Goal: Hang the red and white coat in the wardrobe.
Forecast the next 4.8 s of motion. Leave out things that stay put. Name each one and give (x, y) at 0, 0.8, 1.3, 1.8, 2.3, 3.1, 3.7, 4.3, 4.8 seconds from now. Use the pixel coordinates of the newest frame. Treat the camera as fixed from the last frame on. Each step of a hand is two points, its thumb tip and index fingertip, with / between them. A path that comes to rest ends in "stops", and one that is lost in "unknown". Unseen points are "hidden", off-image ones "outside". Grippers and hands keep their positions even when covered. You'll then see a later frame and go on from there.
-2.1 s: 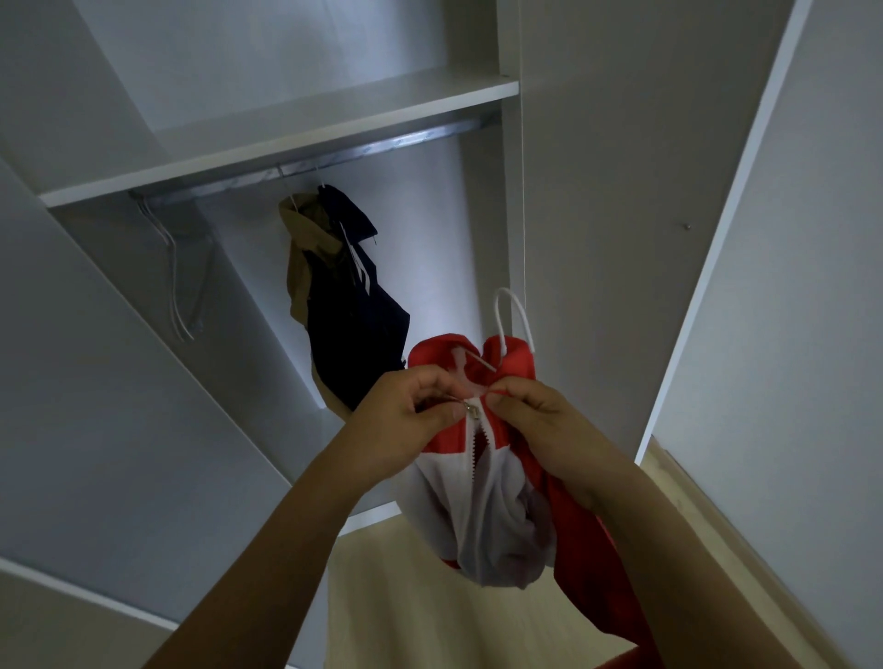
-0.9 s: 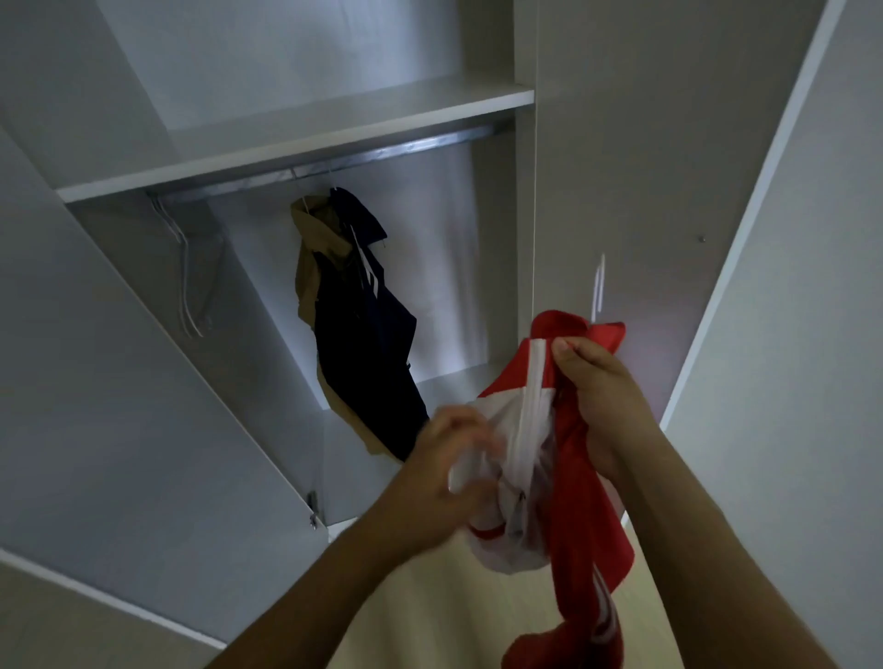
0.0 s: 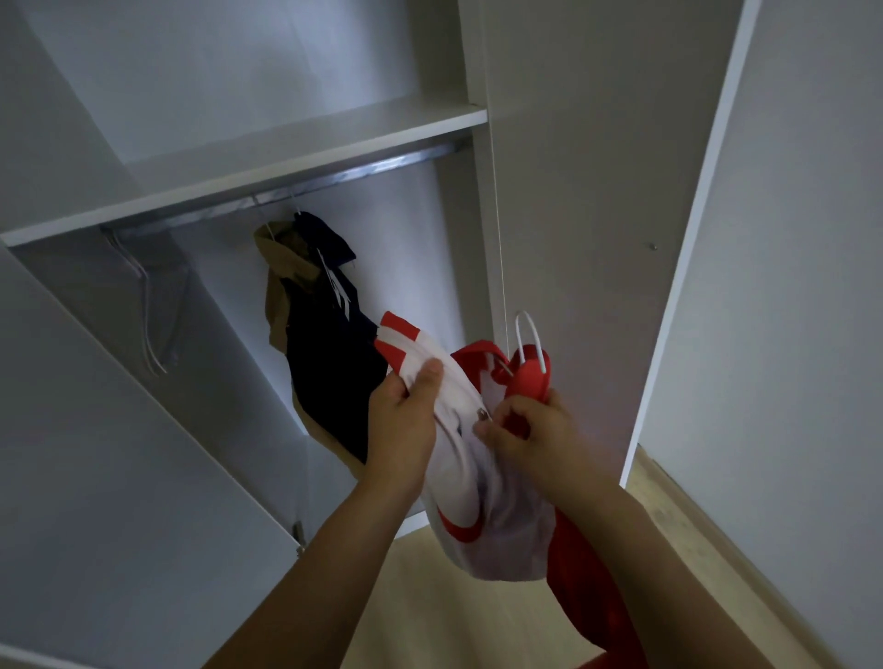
red and white coat: (499, 483) (486, 460) (505, 479) (506, 503) (536, 512) (504, 503) (480, 496) (461, 459) (464, 451)
white hanger: (521, 352) (522, 337) (508, 334) (573, 337) (609, 333) (503, 367) (539, 371) (486, 353) (434, 335)
left hand: (430, 356)/(436, 361) (382, 375)/(383, 386) (465, 416)/(473, 428) (426, 422)/(436, 416) (400, 518)/(383, 533) (471, 473)/(453, 493) (450, 445)/(443, 467) (418, 458)/(424, 455) (406, 342)/(418, 355)
right hand: (476, 426)/(492, 434) (484, 404)/(485, 420) (484, 405)/(484, 418) (544, 404)/(538, 417) (560, 401)/(554, 405) (496, 403)/(502, 421) (482, 379)/(476, 397) (442, 293)/(438, 314) (400, 237)/(396, 240)

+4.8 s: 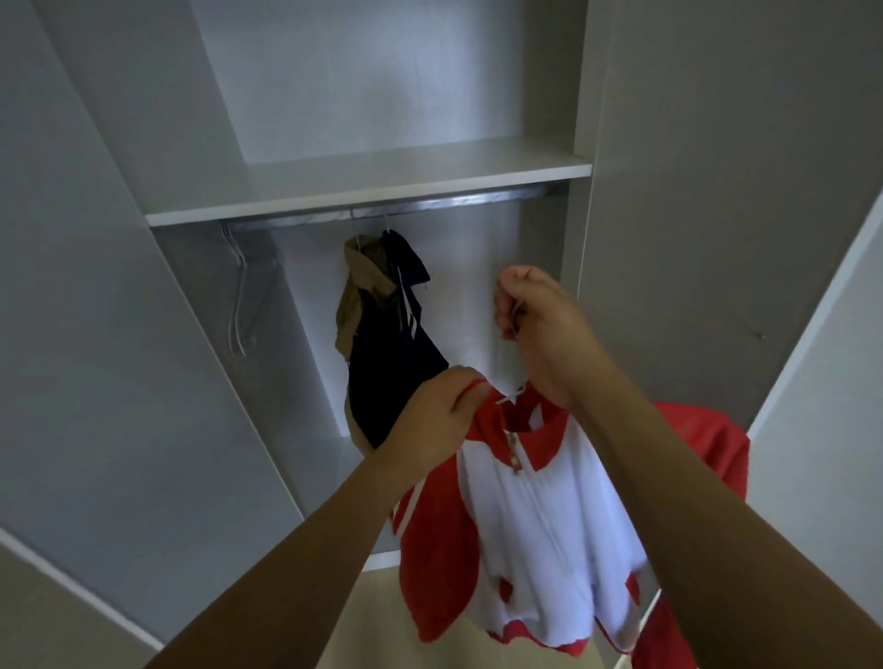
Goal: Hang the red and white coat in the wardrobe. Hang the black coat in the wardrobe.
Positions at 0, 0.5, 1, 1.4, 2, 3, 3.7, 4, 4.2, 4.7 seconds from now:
red and white coat: (535, 517) (487, 493) (467, 413) (458, 361) (439, 363) stops
white hanger: (516, 386) (507, 348) (451, 269) (422, 227) (420, 238) hidden hidden hidden hidden hidden
left hand: (480, 383)/(489, 398) (416, 443)/(417, 454) (440, 335)/(445, 336) unknown
right hand: (501, 285)/(498, 289) (462, 265)/(456, 270) (460, 266)/(454, 266) (452, 240)/(447, 243) (474, 281)/(477, 272) (781, 596)/(816, 558) unknown

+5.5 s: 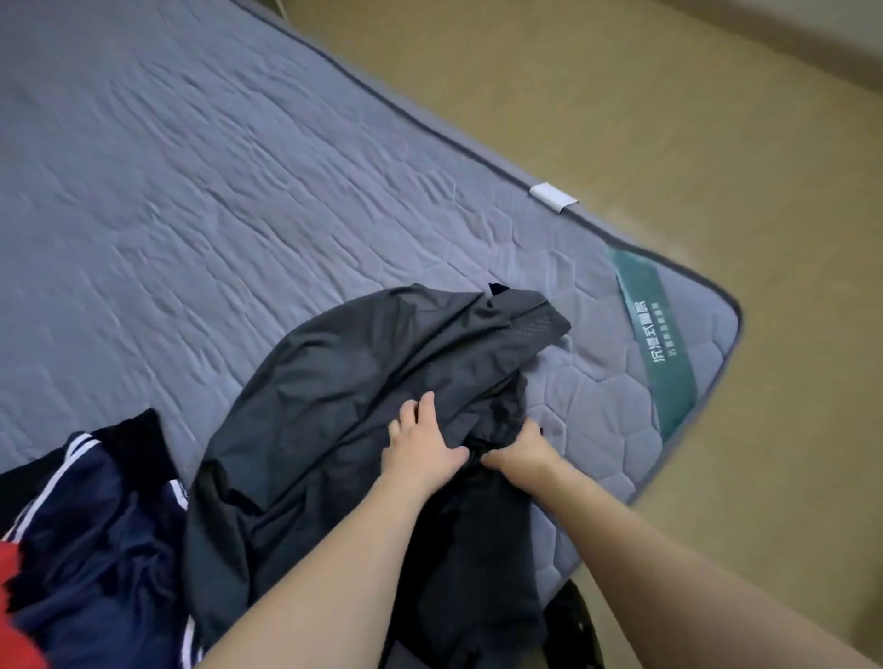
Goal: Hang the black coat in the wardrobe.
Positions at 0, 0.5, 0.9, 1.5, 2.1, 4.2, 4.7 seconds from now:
black coat: (379, 441) (199, 424) hidden hidden hidden hidden hidden
left hand: (459, 446)/(427, 396) outside unknown
right hand: (484, 460)/(509, 443) (432, 355)/(385, 353) unknown

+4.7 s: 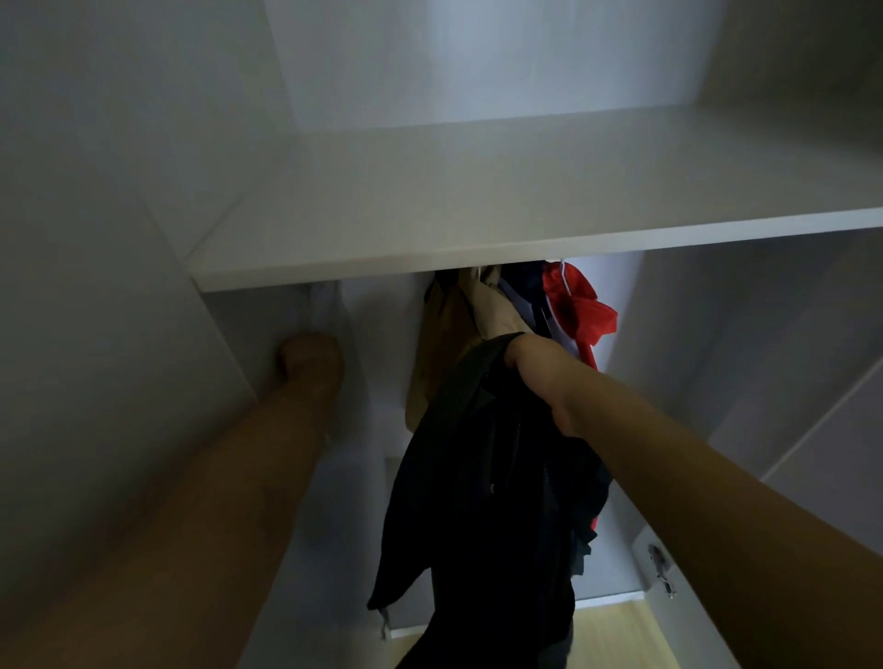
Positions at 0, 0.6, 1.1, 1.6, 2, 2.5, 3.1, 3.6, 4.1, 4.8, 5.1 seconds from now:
black coat: (497, 503) (586, 578) outside outside outside outside outside hidden outside outside outside
white hanger: hidden (363, 370) outside outside outside outside outside hidden hidden hidden hidden
right hand: (505, 359)/(501, 358) (612, 414)/(596, 407) (793, 490)/(775, 484) outside outside outside unknown

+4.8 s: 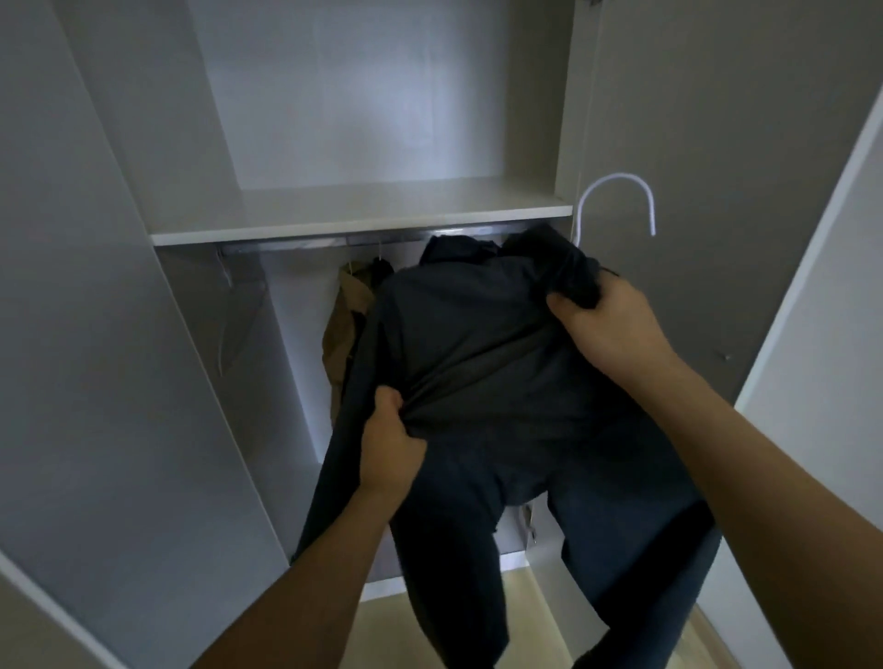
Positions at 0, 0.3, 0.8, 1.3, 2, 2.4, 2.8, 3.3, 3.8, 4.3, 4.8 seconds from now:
black coat: (510, 414) (526, 458) (481, 524) (500, 512) (467, 537) (515, 542) (505, 540) (518, 545) (518, 555) (498, 570) (490, 560)
white hanger: (578, 234) (626, 290) (522, 354) (547, 345) (522, 388) (541, 394) (563, 396) (585, 396) (589, 435) (588, 441) (543, 422)
left hand: (429, 422)/(414, 407) (412, 407)/(413, 393) (458, 387)/(457, 377) (430, 468)/(428, 452) (464, 404)/(475, 397) (380, 438)/(385, 447) (387, 437)/(356, 415) (424, 513)/(425, 496) (406, 409)/(419, 427) (455, 428)/(474, 437) (488, 436)/(496, 433)
right hand: (553, 288)/(558, 294) (591, 327)/(648, 329) (480, 467)/(499, 361) (540, 392)/(527, 383) (465, 487)/(477, 418) (521, 430)/(520, 446) (543, 430)/(532, 436) (559, 423)/(558, 416) (558, 462)/(549, 464) (534, 484)/(554, 435) (504, 473)/(508, 481)

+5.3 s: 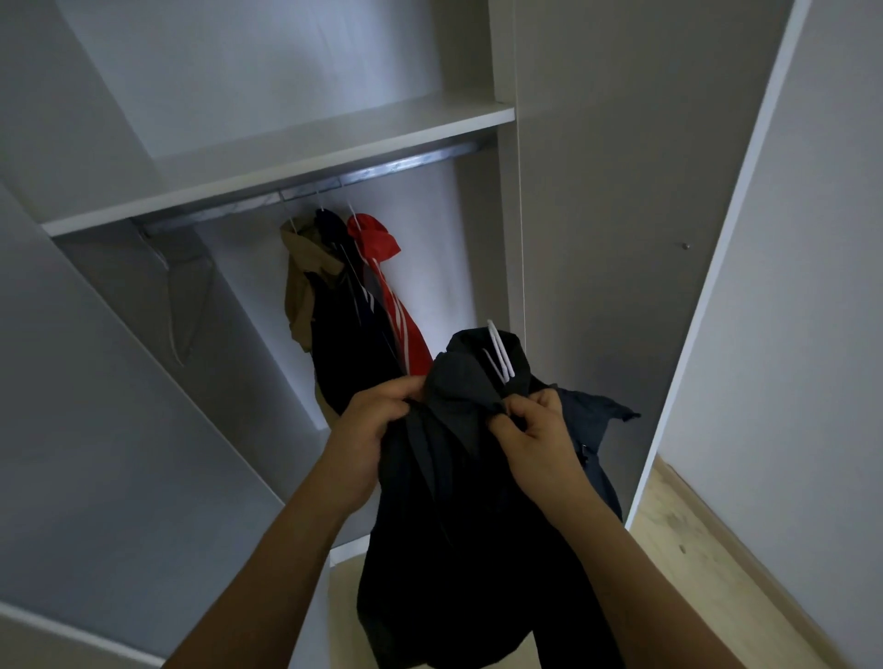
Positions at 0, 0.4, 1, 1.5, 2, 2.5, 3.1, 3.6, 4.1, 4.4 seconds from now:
black coat: (476, 510) (476, 532) (484, 546) (500, 554) (511, 559) (516, 564) (502, 582) (509, 584) stops
white hanger: (504, 367) (506, 378) (485, 378) (515, 379) (521, 384) (516, 395) (496, 406) (500, 401) (489, 408) (497, 408)
left hand: (416, 400)/(452, 389) (443, 403)/(448, 427) (443, 430)/(447, 427) (405, 414)/(431, 416) (420, 409)/(443, 399) (464, 407)/(465, 402) (468, 437)/(474, 423) (479, 451)/(484, 437) (477, 457)/(468, 454) (476, 463)/(469, 465)
right hand: (492, 415)/(495, 434) (494, 431)/(484, 424) (475, 419)/(488, 449) (511, 405)/(515, 436) (517, 414)/(523, 445) (504, 433)/(511, 462) (493, 451)/(492, 473) (498, 443)/(497, 467) (492, 453)/(483, 463) (494, 444)/(487, 462)

